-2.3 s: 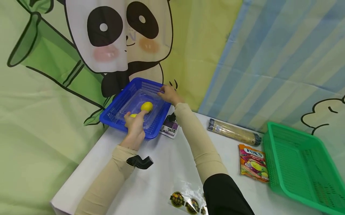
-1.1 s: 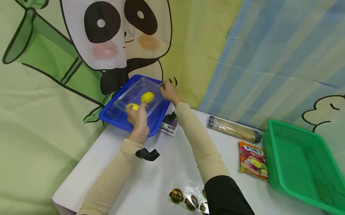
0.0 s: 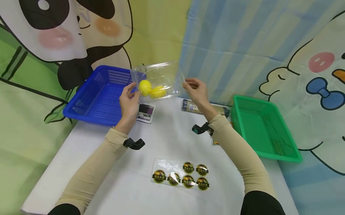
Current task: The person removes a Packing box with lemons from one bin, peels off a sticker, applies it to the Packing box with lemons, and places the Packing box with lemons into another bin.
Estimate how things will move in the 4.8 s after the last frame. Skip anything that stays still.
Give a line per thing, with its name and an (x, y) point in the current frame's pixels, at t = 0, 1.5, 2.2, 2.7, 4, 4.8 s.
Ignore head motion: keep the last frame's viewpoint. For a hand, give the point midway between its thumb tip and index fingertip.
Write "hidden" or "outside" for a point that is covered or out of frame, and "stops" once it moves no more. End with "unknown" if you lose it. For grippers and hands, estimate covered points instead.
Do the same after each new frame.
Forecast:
clear plastic box with lemons: (158, 81) (184, 122) stops
left hand: (134, 87) (162, 119) (162, 120) (162, 121) (183, 163) (184, 161)
right hand: (182, 81) (205, 128) (204, 131) (205, 131) (195, 164) (192, 163)

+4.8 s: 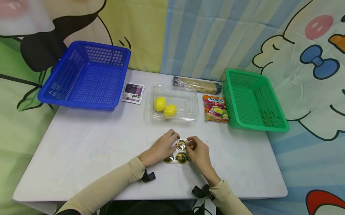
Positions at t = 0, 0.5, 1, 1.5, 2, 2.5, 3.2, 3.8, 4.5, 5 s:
round black and gold sticker: (182, 145) (182, 145) (182, 145) (186, 137) (186, 138) (186, 138) (188, 138) (192, 136) (187, 132) (184, 120)
clear sheet of round stickers: (176, 152) (176, 152) (176, 151) (178, 145) (178, 146) (178, 146) (179, 146) (178, 147) (174, 155) (174, 155)
left hand: (177, 143) (177, 141) (177, 139) (182, 133) (183, 132) (182, 136) (182, 136) (181, 138) (174, 146) (175, 116)
right hand: (185, 144) (186, 142) (186, 142) (188, 136) (187, 136) (188, 135) (193, 136) (192, 134) (186, 129) (183, 116)

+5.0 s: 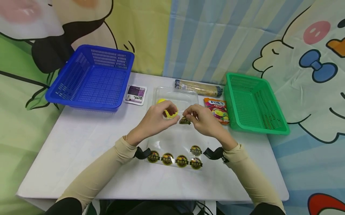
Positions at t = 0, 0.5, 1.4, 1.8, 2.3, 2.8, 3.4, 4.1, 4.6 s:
round black and gold sticker: (185, 121) (182, 109) (181, 96) (180, 96) (179, 99) stops
left hand: (176, 116) (178, 103) (176, 90) (173, 92) (173, 95) (173, 96) (173, 98) (172, 100) (174, 100)
right hand: (184, 117) (182, 100) (185, 93) (185, 94) (182, 98) (181, 99) (181, 100) (183, 101) (178, 100)

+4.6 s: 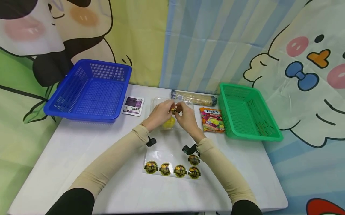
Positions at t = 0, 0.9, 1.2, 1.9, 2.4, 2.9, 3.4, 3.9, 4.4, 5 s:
clear plastic box with lemons: (172, 114) (172, 114) (172, 114) (172, 114) (172, 114) (173, 114) (174, 112) (189, 100) (216, 100) (243, 102)
round black and gold sticker: (174, 109) (174, 110) (173, 110) (174, 110) (174, 110) (175, 110) (176, 108) (192, 94) (220, 94) (247, 96)
left hand: (171, 109) (169, 110) (167, 111) (165, 110) (148, 104) (151, 109) (153, 105) (169, 84) (198, 80) (224, 84)
right hand: (174, 109) (173, 110) (174, 111) (176, 113) (195, 110) (192, 113) (194, 112) (211, 103) (237, 106) (264, 111)

